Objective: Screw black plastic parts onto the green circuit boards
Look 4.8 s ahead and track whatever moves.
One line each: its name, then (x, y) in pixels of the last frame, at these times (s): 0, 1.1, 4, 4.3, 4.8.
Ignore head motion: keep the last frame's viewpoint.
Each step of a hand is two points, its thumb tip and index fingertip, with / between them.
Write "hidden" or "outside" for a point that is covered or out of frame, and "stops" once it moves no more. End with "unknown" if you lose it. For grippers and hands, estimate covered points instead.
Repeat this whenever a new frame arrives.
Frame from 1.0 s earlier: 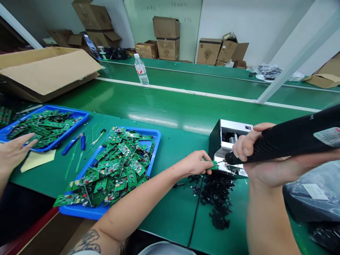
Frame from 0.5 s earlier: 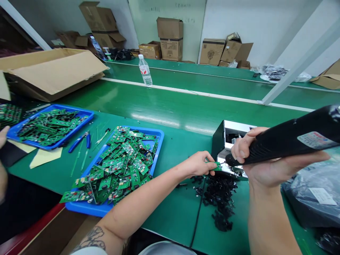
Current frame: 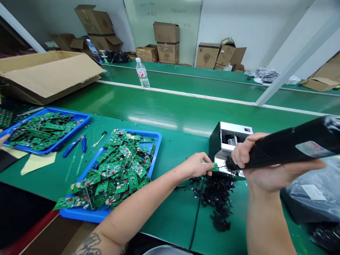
black electric screwdriver: (284, 147) (291, 163) (251, 184) stops
green circuit board: (213, 167) (213, 168) (196, 131) stops
green circuit board: hidden hidden (171, 135) (172, 145) (182, 158)
left hand: (216, 166)/(211, 166) (217, 167)/(212, 167) (168, 137)/(172, 134) (175, 151)/(180, 142) (182, 157)/(184, 154)
right hand: outside/(252, 141) outside/(270, 150) (208, 171)/(210, 166) (190, 163)/(194, 164) (191, 163)/(192, 163)

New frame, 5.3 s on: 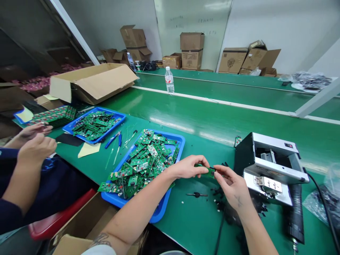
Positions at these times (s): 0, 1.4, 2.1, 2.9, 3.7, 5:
black electric screwdriver: (295, 212) hidden (308, 212) outside outside outside
green circuit board: (206, 169) (213, 175) (240, 180) (243, 179) stops
small black plastic part: (214, 170) (218, 176) (245, 179) (248, 180) stops
left hand: (209, 172)/(209, 169) (216, 176)/(216, 175) (243, 180)/(239, 179) (244, 178)/(238, 179) stops
right hand: (216, 173)/(214, 169) (258, 179)/(256, 170) (296, 191)/(296, 188) unknown

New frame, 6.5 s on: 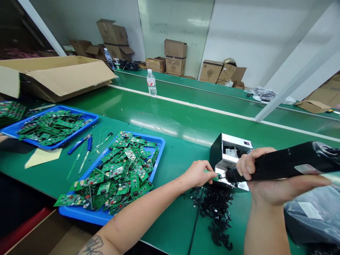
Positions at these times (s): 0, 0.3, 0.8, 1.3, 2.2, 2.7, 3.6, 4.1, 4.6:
black electric screwdriver: (282, 163) (283, 164) (289, 185) (250, 199) (250, 185) stops
green circuit board: (215, 176) (216, 176) (209, 172) (207, 171) (208, 176) (211, 177) (216, 190) stops
left hand: (218, 175)/(213, 176) (218, 175)/(213, 176) (210, 172)/(210, 172) (209, 171)/(207, 166) (215, 179)/(211, 175) (216, 181)/(214, 180) (220, 190)/(217, 188) (222, 191)/(219, 189) (220, 189)/(224, 189)
right hand: outside/(254, 158) (332, 186)/(251, 160) (332, 183)/(280, 169) (251, 180)/(253, 190) (239, 228)/(229, 225) (237, 225)/(229, 224) (225, 191)/(224, 187) (226, 196)/(227, 196) (226, 195)/(228, 195)

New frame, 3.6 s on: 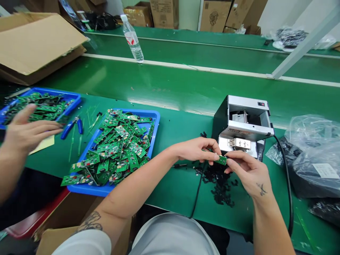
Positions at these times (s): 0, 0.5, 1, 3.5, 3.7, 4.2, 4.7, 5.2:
black electric screwdriver: (260, 152) (260, 152) (260, 152) hidden (336, 134) (323, 136) (310, 109) (308, 111)
green circuit board: (219, 159) (221, 161) (221, 159) (218, 144) (217, 145) (215, 146) stops
left hand: (223, 160)/(220, 158) (225, 161)/(222, 159) (223, 159)/(228, 159) (217, 142)/(213, 144) (216, 142)/(213, 144) (214, 144)/(214, 146) stops
right hand: (228, 160)/(228, 156) (229, 164)/(230, 164) (229, 163)/(231, 163) unknown

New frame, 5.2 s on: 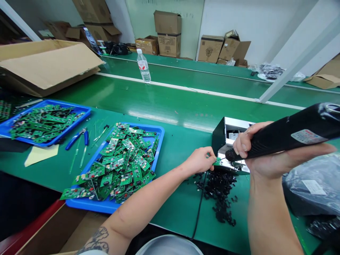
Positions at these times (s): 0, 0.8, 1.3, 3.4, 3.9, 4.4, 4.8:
black electric screwdriver: (282, 136) (301, 152) (290, 151) hidden hidden (256, 176) (256, 176)
green circuit board: (216, 161) (219, 161) (215, 162) (190, 125) stops
left hand: (216, 159)/(214, 161) (215, 159)/(214, 161) (214, 160)/(214, 162) (160, 142)/(159, 139) (141, 154)/(136, 149) (150, 146)/(149, 143) (168, 136)/(163, 143)
right hand: outside/(248, 136) outside/(271, 145) outside/(272, 141) unknown

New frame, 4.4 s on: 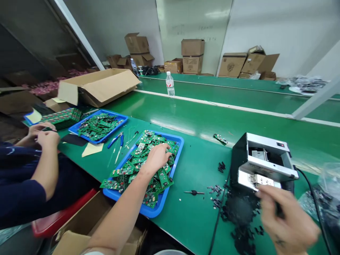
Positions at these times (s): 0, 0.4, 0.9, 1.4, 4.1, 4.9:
green circuit board: hidden (182, 154) (211, 175) (217, 185) (237, 179) (238, 179)
small black plastic part: hidden hidden hidden (225, 184) (243, 179) (243, 180)
left hand: (170, 153)/(170, 150) (188, 146)/(183, 151) (213, 166)/(212, 168) (217, 184)/(219, 182) (237, 177)/(234, 177) (239, 177)/(236, 178)
right hand: (266, 194)/(262, 185) (217, 188)/(215, 187) (221, 189)/(219, 188) (230, 191)/(228, 191) unknown

